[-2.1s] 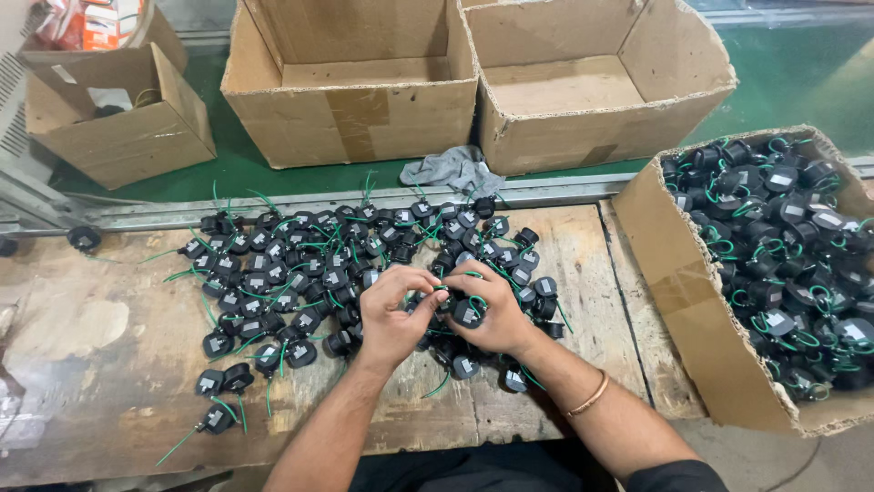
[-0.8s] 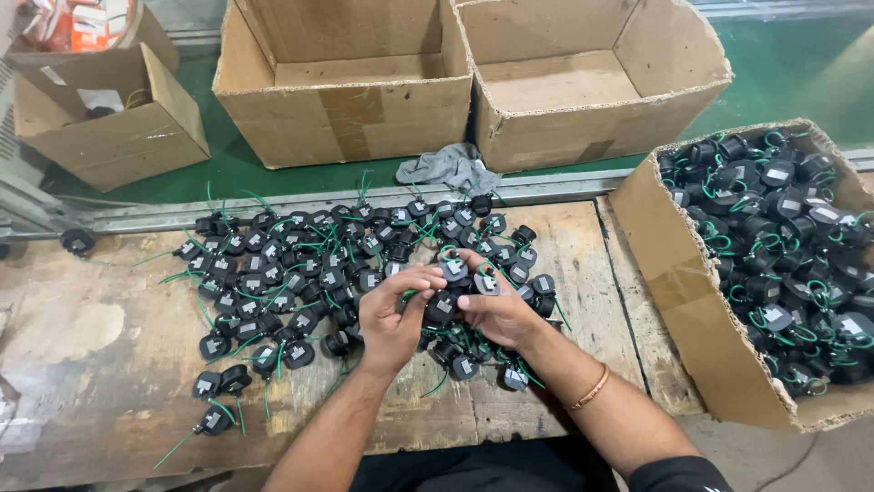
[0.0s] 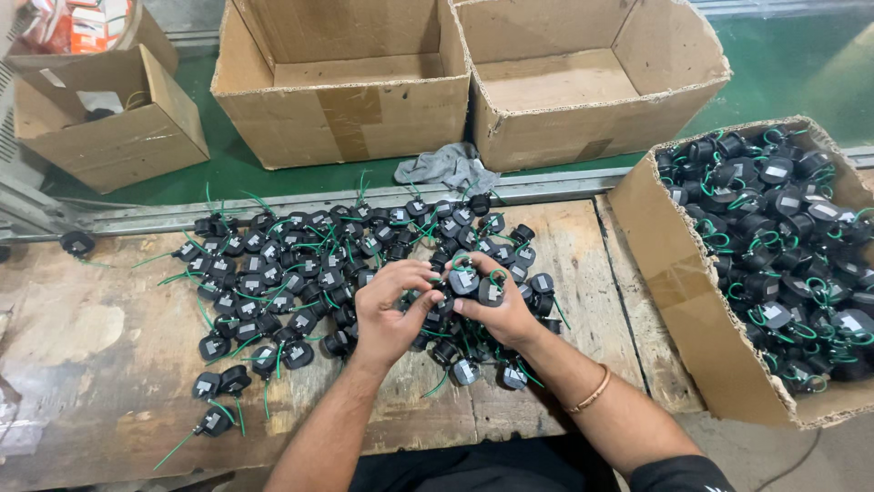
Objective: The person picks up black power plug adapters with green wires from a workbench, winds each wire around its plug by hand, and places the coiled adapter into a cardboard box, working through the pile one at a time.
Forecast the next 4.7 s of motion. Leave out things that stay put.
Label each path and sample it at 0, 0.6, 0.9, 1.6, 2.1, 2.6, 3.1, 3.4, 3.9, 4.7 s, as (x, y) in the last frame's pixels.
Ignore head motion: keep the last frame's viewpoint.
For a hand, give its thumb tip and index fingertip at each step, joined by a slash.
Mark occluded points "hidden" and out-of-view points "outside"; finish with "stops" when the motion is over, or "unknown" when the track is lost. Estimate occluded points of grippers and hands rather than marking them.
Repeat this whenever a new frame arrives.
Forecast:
bunch of black plug adapters with green wires: (470, 284) (496, 248) (496, 248) (467, 263) (459, 275) (476, 266) (466, 278) (486, 259) (510, 252) (448, 290)
left hand: (441, 293)/(426, 288) (425, 297)/(402, 283) (421, 301)/(415, 288) (422, 292)/(414, 293) (410, 280)/(412, 277) (430, 292)/(434, 281) (433, 293)/(415, 287) (432, 287)/(423, 279) (444, 307)/(458, 301) (417, 282)/(418, 276)
right hand: (456, 307)/(455, 267) (512, 252)/(499, 220) (505, 253)/(501, 218) (464, 288)/(460, 230) (459, 303)/(449, 239) (471, 288)/(477, 226) (450, 305)/(456, 253) (478, 284)/(492, 230) (510, 258)/(517, 209) (443, 320)/(428, 252)

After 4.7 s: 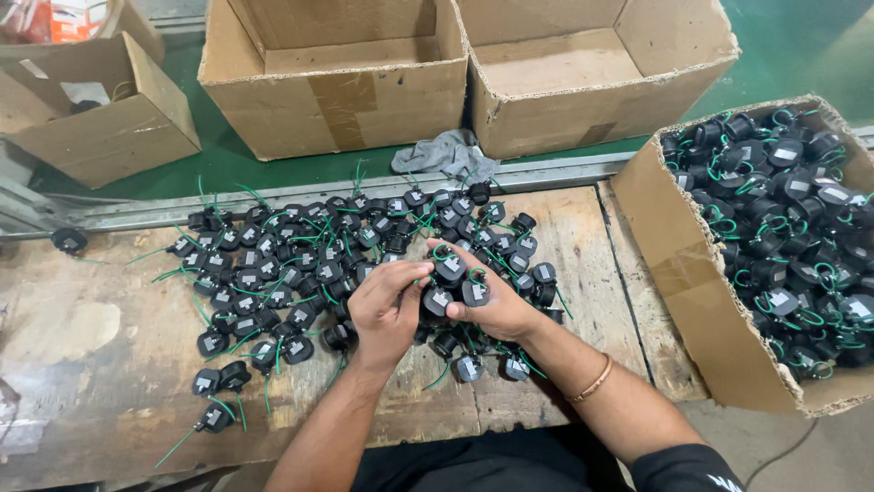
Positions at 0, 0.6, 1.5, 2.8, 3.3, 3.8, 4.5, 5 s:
bunch of black plug adapters with green wires: (453, 283) (466, 268) (551, 216) hidden hidden hidden hidden hidden
left hand: (421, 275)/(423, 269) (437, 280)/(430, 271) (438, 282)/(431, 264) (455, 281)/(455, 269) (444, 269)/(443, 253) (406, 230)/(401, 208) (461, 261)/(465, 252) (474, 269)/(458, 263)
right hand: (449, 314)/(432, 244) (442, 300)/(460, 222) (583, 225)/(570, 171) outside (495, 254)/(487, 230) (472, 261)/(466, 251) (455, 304)/(449, 267) (461, 294)/(464, 265)

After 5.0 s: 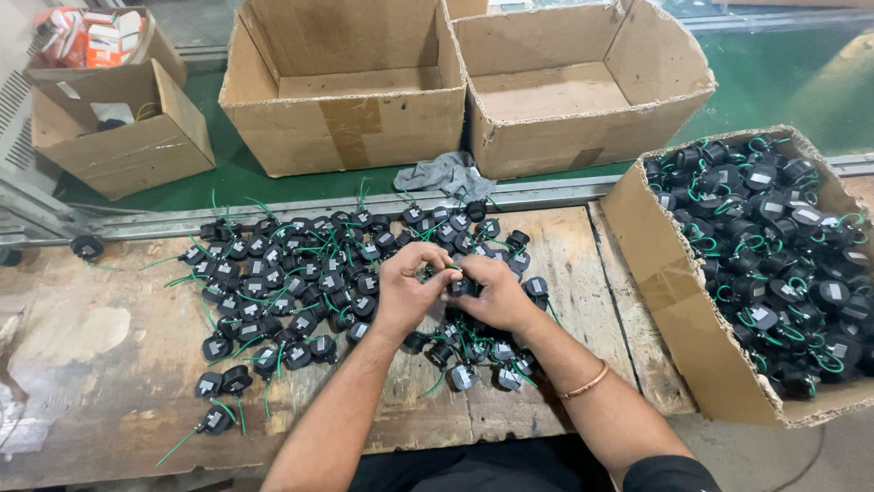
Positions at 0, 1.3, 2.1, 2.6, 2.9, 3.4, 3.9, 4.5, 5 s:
bunch of black plug adapters with green wires: (459, 283) (450, 280) (484, 256) (492, 254) (461, 281) (462, 274) (463, 277) (511, 236) (463, 277)
left hand: (458, 272)/(444, 267) (437, 264)/(446, 252) (418, 257)/(414, 228) (406, 236)/(404, 225) (440, 267)/(446, 256) (437, 261)/(442, 254) (449, 267)/(432, 263) (420, 247)/(428, 238) (426, 255)/(425, 248)
right hand: (448, 297)/(451, 270) (449, 300)/(448, 267) (469, 269)/(477, 242) (469, 263)/(469, 232) (437, 301)/(441, 262) (448, 290)/(452, 258) (452, 288)/(454, 257) (513, 236)/(518, 219) (456, 292)/(442, 258)

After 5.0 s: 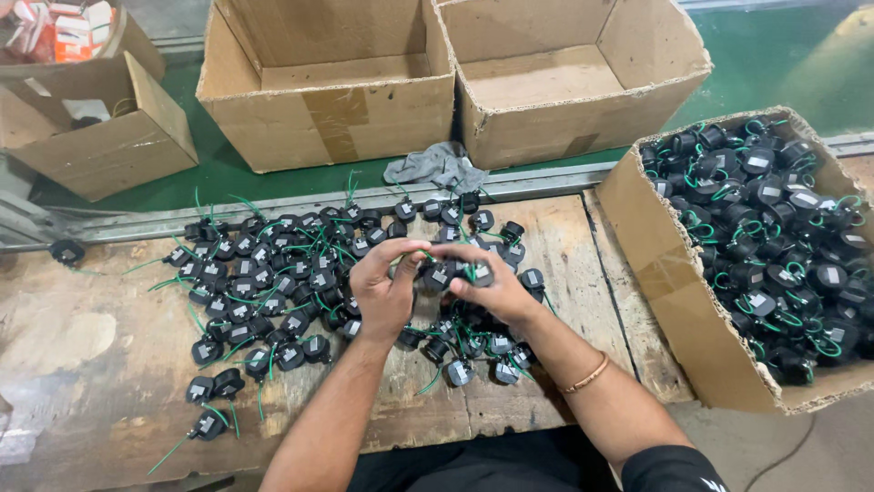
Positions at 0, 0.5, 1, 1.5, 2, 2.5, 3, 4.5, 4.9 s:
bunch of black plug adapters with green wires: (459, 273) (464, 267) (464, 274) (502, 235) (500, 236) (500, 237) (496, 235) (469, 251) (465, 257)
left hand: (420, 252)/(419, 245) (432, 261)/(430, 251) (431, 258)/(420, 252) (409, 253)/(413, 244) (408, 244)/(397, 227) (409, 258)/(420, 252) (410, 235)/(406, 228) (445, 262)/(440, 253) (441, 259)/(434, 254)
right hand: (453, 289)/(437, 254) (449, 284)/(453, 253) (446, 290)/(451, 255) (521, 236)/(508, 216) (526, 233)/(505, 216) (523, 231)/(506, 215) (523, 229)/(498, 216) (470, 265)/(468, 221) (461, 273)/(461, 231)

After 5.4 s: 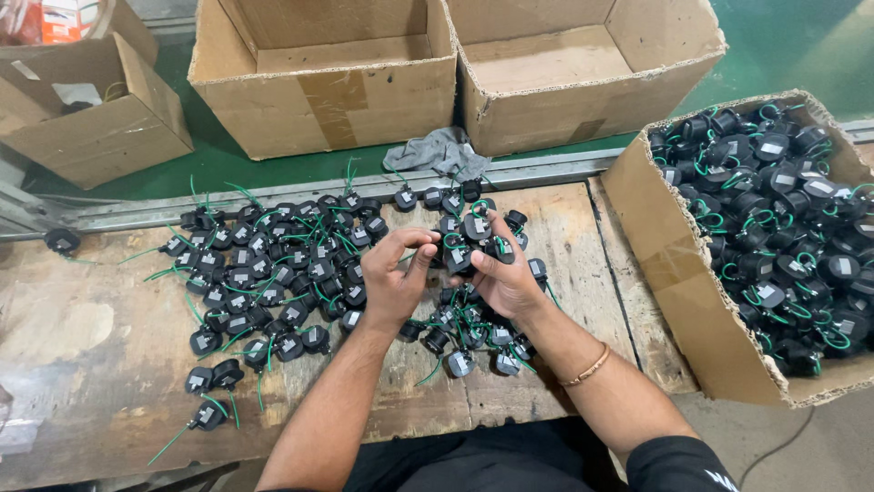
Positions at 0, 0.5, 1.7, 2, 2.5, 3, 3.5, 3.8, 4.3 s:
bunch of black plug adapters with green wires: (474, 243) (469, 245) (463, 245) (499, 223) (760, 180) hidden hidden hidden hidden
left hand: (435, 244)/(428, 238) (455, 259)/(451, 233) (464, 272)/(444, 231) (452, 253)/(435, 222) (453, 263)/(448, 244) (454, 253)/(451, 228) (458, 265)/(450, 236) (449, 277)/(447, 240) (434, 262)/(408, 241)
right hand: (476, 255)/(471, 213) (471, 256)/(468, 214) (470, 255)/(462, 213) (503, 236)/(498, 190) (781, 183)/(766, 155) outside (722, 190)/(846, 183) (497, 238)/(510, 203) (478, 250)/(479, 215)

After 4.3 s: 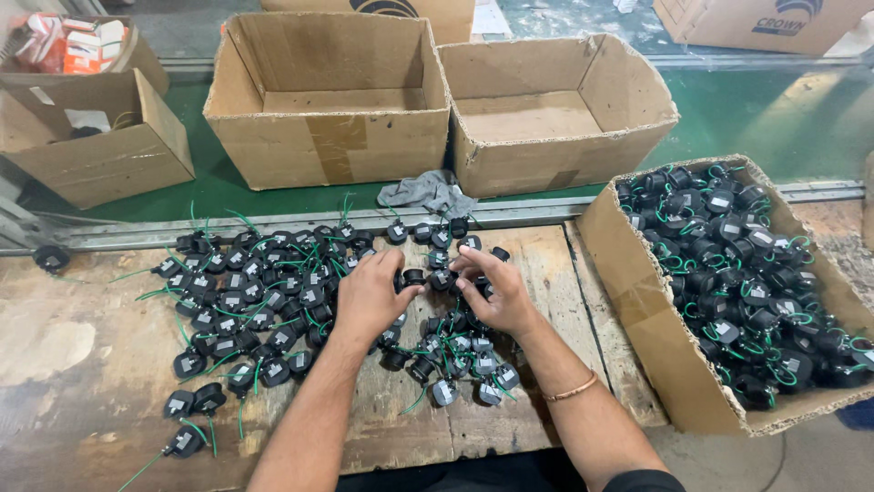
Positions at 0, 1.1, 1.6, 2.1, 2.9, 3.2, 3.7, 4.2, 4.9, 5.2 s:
black plug adapter with green wire: (411, 279) (425, 278) (431, 284) (437, 275) (436, 283) (485, 258) (501, 253) (498, 253) hidden hidden
black plug adapter with green wire: (188, 440) (188, 440) (188, 440) (188, 440) (188, 440) (188, 440) (188, 440) (217, 442) (260, 445) (333, 428)
pile of black plug adapters with green wires: (313, 302) (313, 302) (313, 302) (313, 302) (313, 302) (313, 302) (313, 302) (313, 302) (318, 298) (346, 297)
left hand: (420, 292)/(397, 270) (427, 263)/(414, 261) (422, 261)/(413, 249) (418, 268)/(424, 256) (424, 273)/(423, 266) (453, 322)/(455, 292) (446, 357)/(457, 340) (291, 371)/(262, 334) (313, 391)/(251, 321) (378, 375)/(328, 318)
right hand: (461, 281)/(463, 248) (425, 305)/(424, 258) (424, 297)/(431, 276) (437, 292)/(444, 255) (434, 293)/(450, 262) (471, 259)/(487, 239) (487, 249)/(490, 235) (479, 249)/(481, 240) (411, 461)/(386, 452) (417, 462)/(399, 455)

